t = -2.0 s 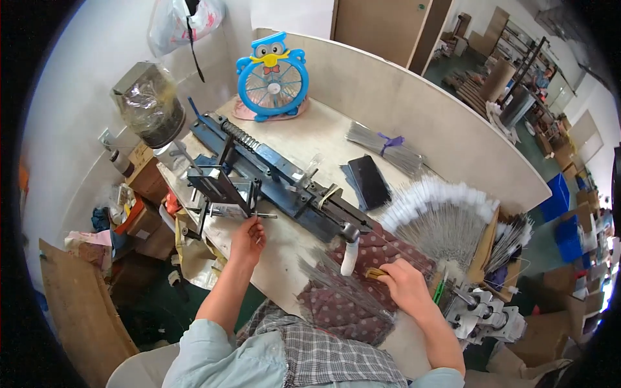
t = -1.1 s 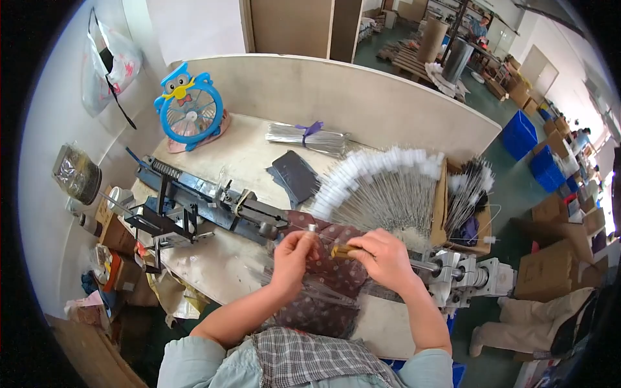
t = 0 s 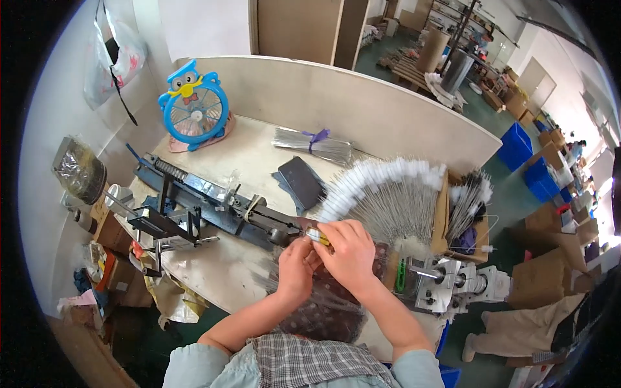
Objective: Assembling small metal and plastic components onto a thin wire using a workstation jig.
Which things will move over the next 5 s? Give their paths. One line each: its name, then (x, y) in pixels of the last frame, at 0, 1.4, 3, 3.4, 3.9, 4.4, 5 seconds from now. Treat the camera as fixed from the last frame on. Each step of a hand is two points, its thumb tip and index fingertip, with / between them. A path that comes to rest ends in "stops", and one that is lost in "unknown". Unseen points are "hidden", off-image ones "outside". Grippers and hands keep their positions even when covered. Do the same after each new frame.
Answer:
yellow bristle clip: (321, 239) (318, 232) (312, 253) stops
white jig lever handle: (296, 262) (296, 262) (296, 262) (296, 262) (287, 262) (253, 241) (253, 241)
white bristle tuft: (313, 235) (312, 241) (347, 257) (347, 257) (347, 257) (347, 257) (329, 241)
left hand: (302, 237)/(313, 239) (312, 238)/(316, 241) (180, 247)/(186, 242) unknown
right hand: (319, 244)/(322, 227) (328, 250)/(329, 236) (305, 324)/(316, 319) (302, 325)/(309, 321) (338, 309)/(340, 308) (390, 306)/(383, 295) (414, 249)/(415, 239)

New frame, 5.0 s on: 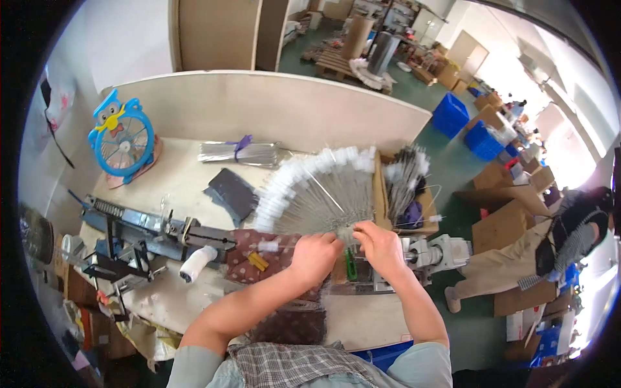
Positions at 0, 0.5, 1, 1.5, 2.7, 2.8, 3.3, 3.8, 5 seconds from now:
yellow bristle clip: (258, 261) (258, 261) (258, 261) (258, 261) (264, 267) (264, 267) (270, 276) (291, 248) (262, 248)
white jig lever handle: (197, 264) (197, 264) (237, 272) (240, 273) (240, 273) (240, 273) (240, 273) (240, 273) hidden
thin wire brush stem: hidden (260, 248) (240, 241) (242, 242) (292, 248) (292, 248) (292, 248) (292, 248) hidden
white bristle tuft: hidden hidden hidden hidden hidden hidden hidden (275, 246) (255, 246)
left hand: (334, 251)/(334, 248) (248, 292)/(247, 283) (217, 251)/(238, 258) (222, 262)/(239, 265) (204, 273)/(203, 270) (171, 275)/(177, 277) (157, 278)/(162, 280) (270, 255)/(279, 258) (243, 246)/(262, 249)
right hand: (357, 235)/(355, 226) (280, 254)/(281, 249) (246, 246)/(248, 244) (249, 246)/(251, 244) (261, 271)/(264, 264) (264, 270)/(266, 263) (274, 278)/(278, 270) (300, 249)/(298, 240) (265, 245)/(267, 242)

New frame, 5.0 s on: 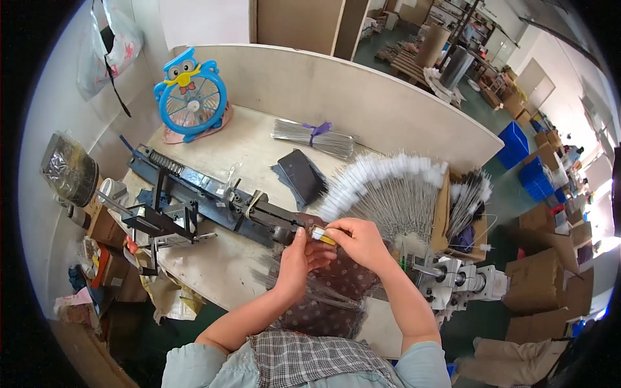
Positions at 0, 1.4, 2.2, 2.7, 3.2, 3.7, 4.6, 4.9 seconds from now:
yellow bristle clip: (325, 237) (318, 231) (322, 230) (322, 231) (322, 232) (323, 244) (315, 247) (315, 247)
white jig lever handle: (300, 259) (300, 259) (300, 259) (300, 259) (300, 259) (300, 259) (300, 259) (309, 269)
white bristle tuft: (316, 233) (320, 235) (323, 239) (325, 241) (323, 239) (341, 246) stops
left hand: (307, 231)/(323, 238) (313, 237)/(317, 237) (318, 239)/(317, 238) (314, 236)/(316, 239) (300, 232)/(316, 231) (293, 235)/(311, 236) (167, 256)/(178, 253) (314, 261)/(315, 259)
right hand: (329, 235)/(331, 232) (329, 245)/(326, 230) (333, 248)/(335, 235) (328, 243)/(330, 228) (337, 246)/(340, 234) (347, 253)/(350, 243) (370, 295)/(371, 294) (368, 296)/(364, 290)

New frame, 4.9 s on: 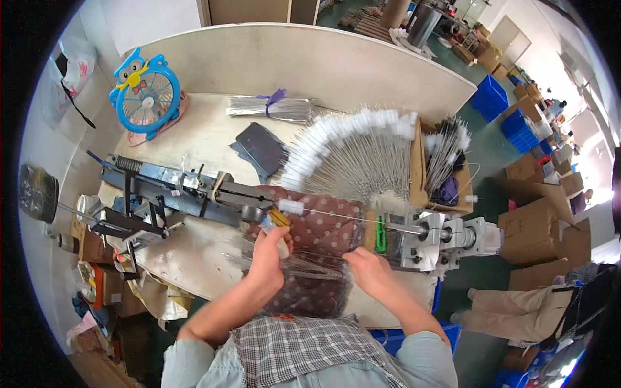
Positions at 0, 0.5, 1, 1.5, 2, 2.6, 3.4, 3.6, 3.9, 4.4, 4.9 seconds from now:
yellow bristle clip: (278, 218) (278, 218) (278, 218) (278, 218) (278, 218) (278, 218) (291, 230) (287, 230) (300, 239) (330, 212) (289, 193)
white jig lever handle: (279, 242) (224, 218) (224, 218) (224, 218) (227, 220) (276, 235) (264, 234) (264, 234) (264, 234) (264, 234) hidden
thin wire brush stem: (318, 253) (339, 258) (341, 237) (342, 211) (270, 196) (272, 196) (308, 209) (308, 209) (308, 209) (308, 209) hidden
white bristle tuft: hidden hidden hidden hidden hidden hidden hidden hidden hidden (318, 209) (284, 199)
left hand: (286, 233)/(289, 231) (310, 257)/(321, 257) (369, 208)/(370, 203) (296, 268)/(302, 257) (234, 235)/(241, 233) (278, 228)/(271, 234) (184, 228)/(192, 232) (173, 230)/(181, 233) (182, 232)/(187, 233) (313, 216)/(318, 218) (281, 205)/(288, 208)
right hand: (352, 265)/(347, 258) (360, 265)/(360, 261) (370, 246)/(368, 241) (360, 220)/(358, 216) (278, 204)/(280, 201) (285, 200)/(286, 194) (293, 235)/(300, 228) (291, 235)/(299, 228) (310, 241)/(312, 232) (339, 216)/(337, 206) (301, 199)/(302, 190)

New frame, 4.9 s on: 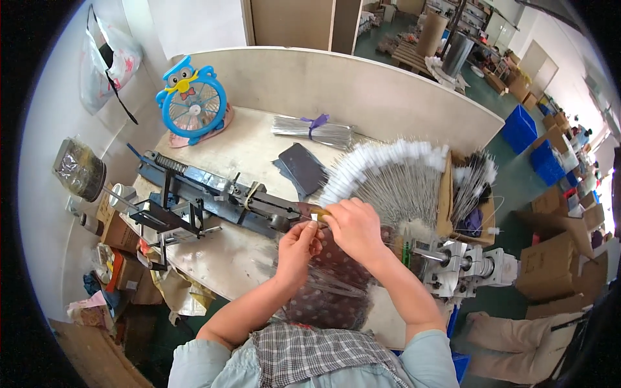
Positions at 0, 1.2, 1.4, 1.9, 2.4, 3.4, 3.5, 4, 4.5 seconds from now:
yellow bristle clip: (319, 212) (313, 216) (320, 218) (317, 217) (318, 217) (319, 218) (320, 219) (312, 231) (312, 236)
left hand: (310, 223)/(317, 227) (309, 225)/(313, 222) (312, 224)/(313, 222) (309, 224)/(315, 225) (307, 224)/(313, 223) (313, 225)/(317, 220) (312, 225)/(317, 220) (288, 226)/(308, 223) (154, 250)/(165, 252)
right hand: (330, 219)/(332, 211) (323, 232)/(322, 219) (329, 234)/(328, 220) (324, 235)/(325, 220) (324, 231)/(327, 216) (329, 235)/(329, 219) (336, 237)/(339, 222) (346, 240)/(348, 229) (367, 290)/(367, 285)

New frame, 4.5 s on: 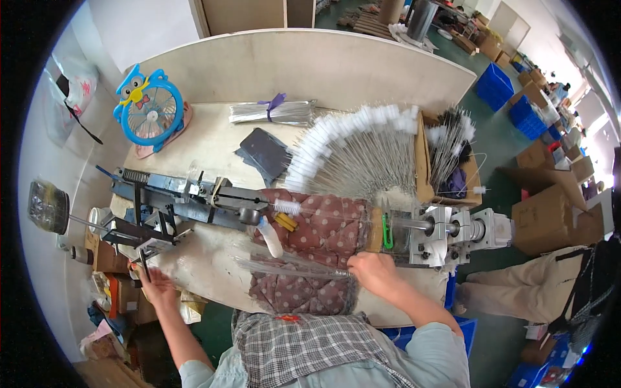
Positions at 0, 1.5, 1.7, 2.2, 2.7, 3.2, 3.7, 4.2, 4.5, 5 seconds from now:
yellow bristle clip: (285, 221) (285, 221) (285, 221) (285, 221) (285, 221) (282, 222) (290, 234) (315, 217) (330, 210) (304, 200)
thin wire brush stem: hidden hidden hidden (294, 206) (262, 202) (301, 210) stops
white bristle tuft: (287, 207) (300, 217) hidden hidden hidden hidden hidden hidden hidden hidden
white bristle tuft: hidden hidden hidden hidden hidden hidden hidden (234, 239) (310, 208) (277, 204)
left hand: (140, 266)/(151, 266) (374, 225)/(374, 217) (364, 211)/(365, 208) (284, 245)/(287, 243) (276, 231)/(267, 247) (282, 238)/(279, 239) (176, 243)/(186, 245) (230, 245)/(235, 245) (305, 217)/(311, 222) (279, 211)/(286, 214)
right hand: (353, 270)/(352, 264) (402, 200)/(400, 192) (388, 200)/(389, 193) (305, 212)/(307, 206) (272, 208)/(274, 206) (293, 235)/(292, 224) (292, 238)/(298, 231) (321, 220)/(320, 208) (337, 213)/(335, 203) (316, 204)/(315, 196)

